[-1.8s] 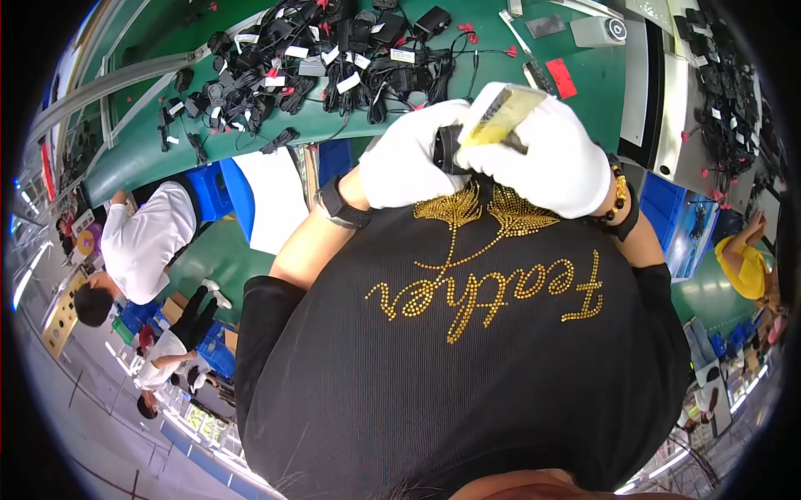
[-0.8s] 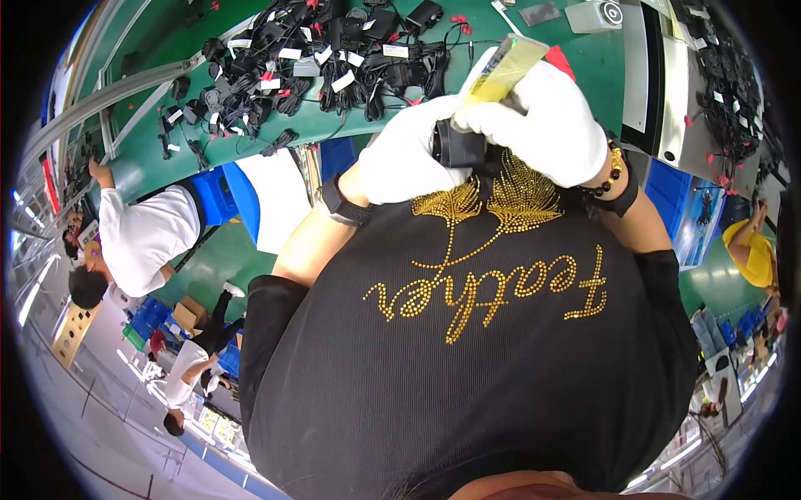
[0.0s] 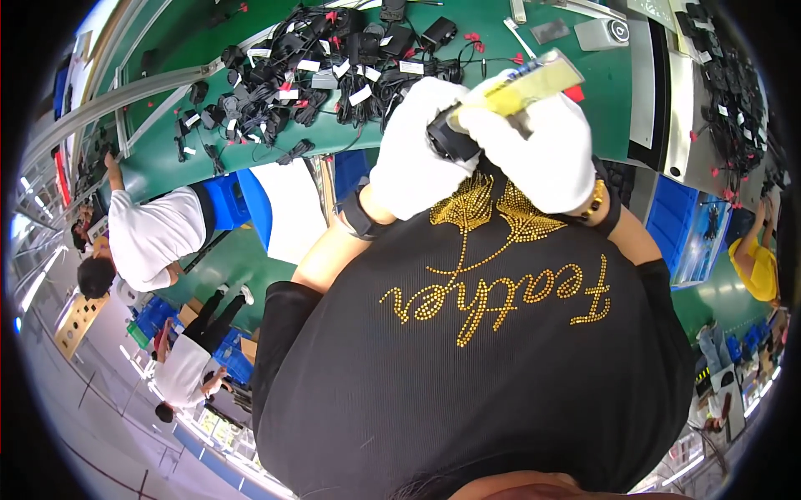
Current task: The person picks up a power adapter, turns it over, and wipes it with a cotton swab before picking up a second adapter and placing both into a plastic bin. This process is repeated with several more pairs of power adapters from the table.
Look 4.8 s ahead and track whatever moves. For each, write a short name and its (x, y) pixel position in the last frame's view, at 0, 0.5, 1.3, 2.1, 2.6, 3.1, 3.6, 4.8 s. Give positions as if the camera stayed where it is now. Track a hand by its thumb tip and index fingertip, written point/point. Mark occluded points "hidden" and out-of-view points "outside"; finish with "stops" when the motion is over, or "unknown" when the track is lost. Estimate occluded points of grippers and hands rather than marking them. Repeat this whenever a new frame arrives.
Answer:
yellow flat cleaning strip: (523, 87) (504, 120) (482, 80) (583, 76) (397, 11) (281, 30) (596, 71) hidden
black power adapter: (452, 135) (443, 124) (439, 111) (456, 96) (444, 96) (439, 113) (364, 61) (234, 164)
left hand: (472, 148)/(463, 105) (467, 154)/(460, 108) (465, 123)/(452, 77) (470, 96)/(457, 67) (475, 103)/(461, 57) (457, 119)/(454, 72) (417, 76)/(352, 19) (194, 180)/(231, 133)
right hand: (478, 143)/(462, 114) (468, 151)/(455, 130) (463, 124)/(436, 106) (526, 97)/(537, 92) (437, 74)/(405, 50) (414, 73)/(386, 40) (589, 84)/(602, 90) outside

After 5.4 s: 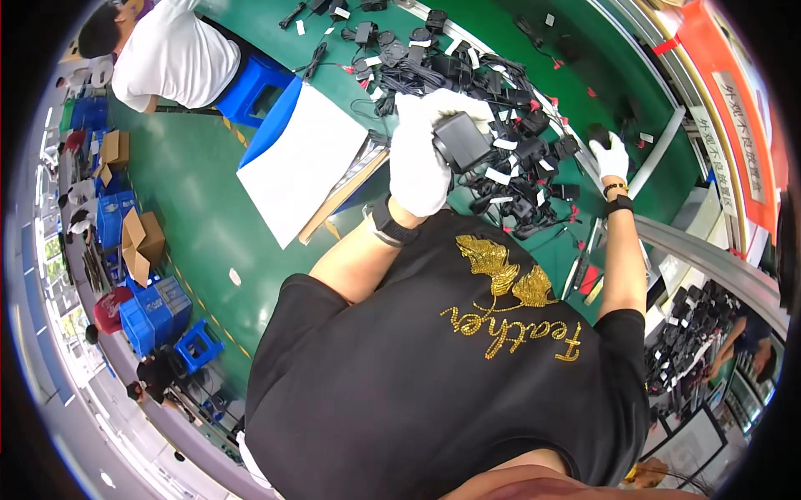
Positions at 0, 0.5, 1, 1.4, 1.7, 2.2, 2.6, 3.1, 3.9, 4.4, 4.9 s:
black power adapter: (461, 141) (501, 184) (550, 239) (571, 253) (575, 246) (574, 216) (561, 200) (581, 212) (625, 252) (624, 293) (628, 305)
black power adapter: (599, 135) (636, 206) (616, 262) (614, 271) (617, 273) (607, 247) (592, 219) (605, 227) (637, 273) (632, 320) (630, 328)
black power adapter: (632, 183) (632, 183) (632, 183) (632, 183) (632, 183) (632, 183) (632, 183) (632, 183) (632, 183) (641, 125) (624, 152)
left hand: (406, 102)/(477, 112) (482, 152)/(521, 157) (551, 256)/(577, 220) (577, 279)/(601, 240) (583, 285)/(601, 236) (579, 255)/(597, 200) (578, 195)/(590, 185) (598, 177)/(611, 199) (628, 241)/(642, 222) (620, 166)/(632, 138) (573, 162)/(565, 142)
right hand: (591, 140)/(606, 131) (644, 223)/(626, 178) (607, 281)/(632, 224) (583, 279)/(634, 237) (611, 293)/(646, 254) (585, 248)/(633, 243) (567, 247)/(614, 226) (580, 261)/(623, 232) (645, 290)/(634, 252) (639, 334)/(645, 293) (638, 345)/(637, 311)

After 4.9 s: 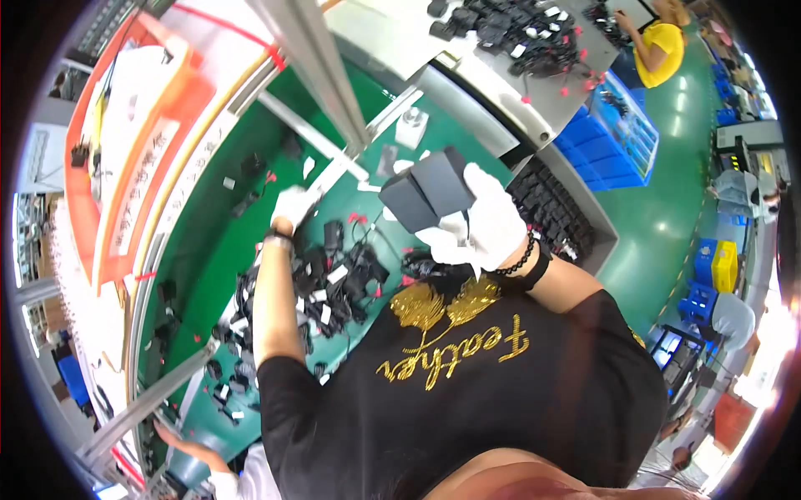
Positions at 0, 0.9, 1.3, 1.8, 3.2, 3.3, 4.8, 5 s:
black power adapter: (295, 148) (363, 215) (363, 215) (323, 251) (316, 274) (323, 284) (352, 228) (363, 236)
black power adapter: (252, 164) (252, 164) (252, 164) (269, 148) (322, 260) (317, 270) (368, 237) (384, 238)
left hand: (321, 195)/(306, 199) (399, 281)/(385, 285) (388, 235)/(356, 226) (313, 251)/(315, 234) (319, 275)/(301, 250) (352, 282)/(309, 256) (337, 296)/(314, 263) (289, 280)/(270, 255)
right hand: (467, 163)/(421, 170) outside (462, 13)/outside (278, 150)/(273, 127) (347, 235)/(335, 209) (350, 250)/(330, 217) (388, 164)/(337, 198) (408, 156)/(337, 201)

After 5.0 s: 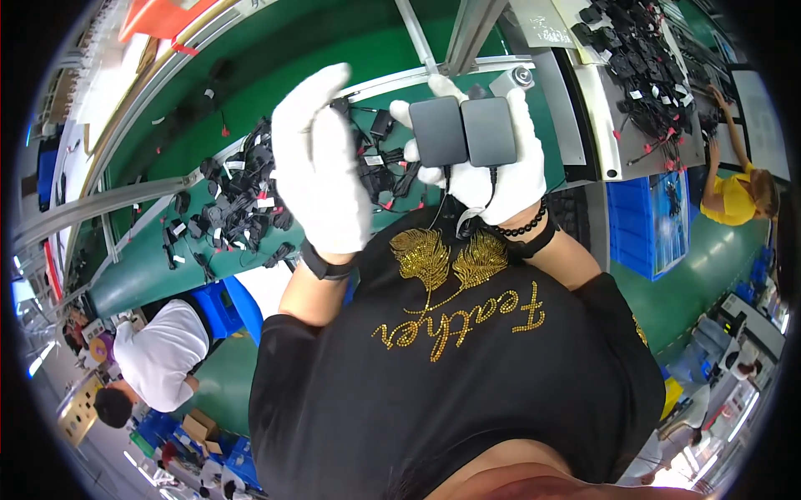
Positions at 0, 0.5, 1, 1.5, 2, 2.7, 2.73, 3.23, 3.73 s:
black power adapter: (438, 131) (581, 126) hidden hidden hidden hidden hidden hidden hidden
black power adapter: (488, 131) (632, 139) hidden hidden hidden hidden hidden hidden hidden
black power adapter: hidden hidden hidden hidden (319, 159) (285, 167) (286, 166) (351, 160) (391, 176)
black power adapter: (382, 122) (382, 122) (382, 122) (382, 122) (382, 122) (387, 139) (390, 142) (449, 153) (433, 160)
left hand: (353, 115)/(349, 81) (452, 121)/(460, 110) (419, 166)/(419, 156) (432, 173)/(425, 163) (337, 162)/(308, 155) (258, 185)/(297, 146) (258, 185)/(301, 143) (326, 158)/(374, 129) (425, 196)/(398, 143)
right hand: (525, 93)/(435, 85) (623, 133)/(584, 99) (676, 55)/(701, 51) (653, 62)/(677, 55) (607, 78)/(619, 67) (398, 149)/(384, 130) (400, 152)/(386, 132) (460, 168)/(437, 128) (448, 178)/(422, 136)

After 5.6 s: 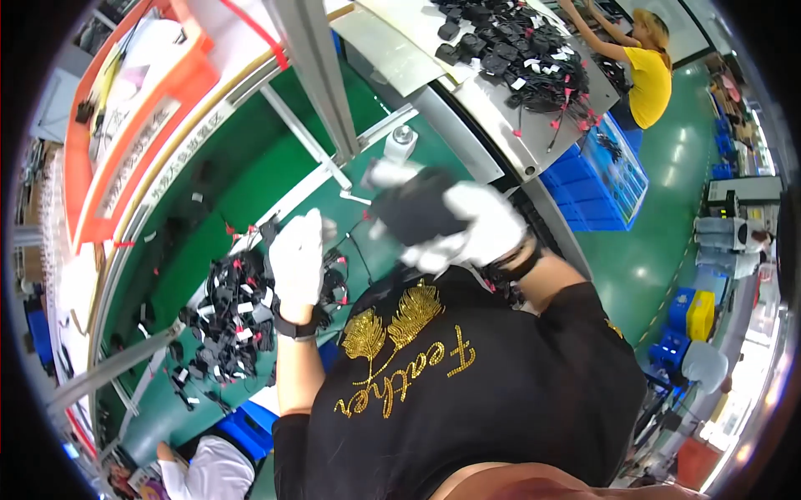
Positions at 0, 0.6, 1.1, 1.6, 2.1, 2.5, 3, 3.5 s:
black power adapter: (403, 215) (487, 70) (477, 75) hidden hidden hidden hidden hidden
black power adapter: hidden hidden hidden hidden hidden hidden (198, 224) (207, 287)
left hand: (315, 221)/(330, 229) (353, 265)/(358, 265) (349, 272)/(354, 274) (362, 271)/(358, 269) (227, 246)/(209, 241) (204, 193)/(199, 185) (205, 223)/(191, 221) (194, 304)/(193, 273)
right hand: (448, 183)/(392, 181) (480, 80)/(488, 44) (471, 89)/(473, 62) (487, 68)/(489, 44) (459, 118)/(458, 97) (302, 174)/(288, 145) (247, 146)/(241, 134) (240, 197)/(228, 182)

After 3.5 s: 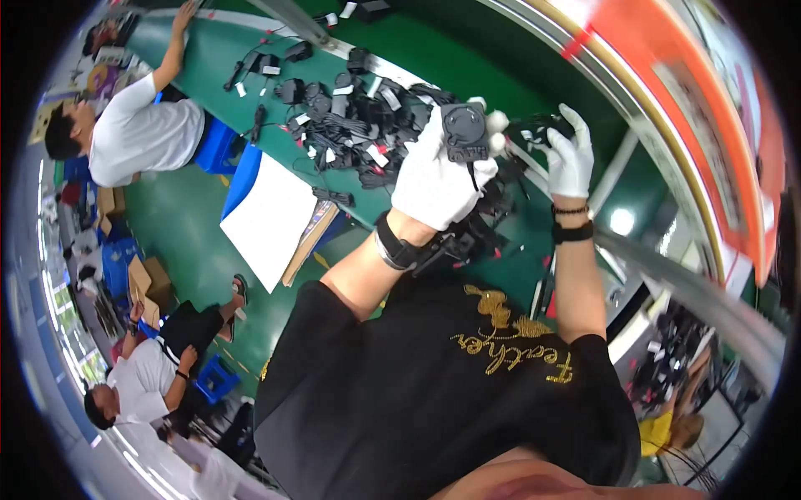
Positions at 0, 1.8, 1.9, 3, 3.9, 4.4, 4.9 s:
black power adapter: (464, 131) (519, 294) (520, 297) (516, 302) (568, 307) (600, 367) hidden
black power adapter: (558, 129) (555, 304) (556, 306) (552, 309) (584, 331) (607, 381) hidden
left hand: (430, 110)/(478, 106) (536, 327)/(546, 275) (536, 329)/(547, 278) (530, 311)/(549, 287) (594, 293)/(614, 247) (588, 277)/(583, 271) (462, 200)/(460, 187)
right hand: (551, 133)/(560, 108) (573, 317)/(574, 287) (576, 319)/(576, 290) (561, 314)/(576, 284) (614, 328)/(599, 283) (600, 393)/(608, 352) (696, 377)/(710, 392)

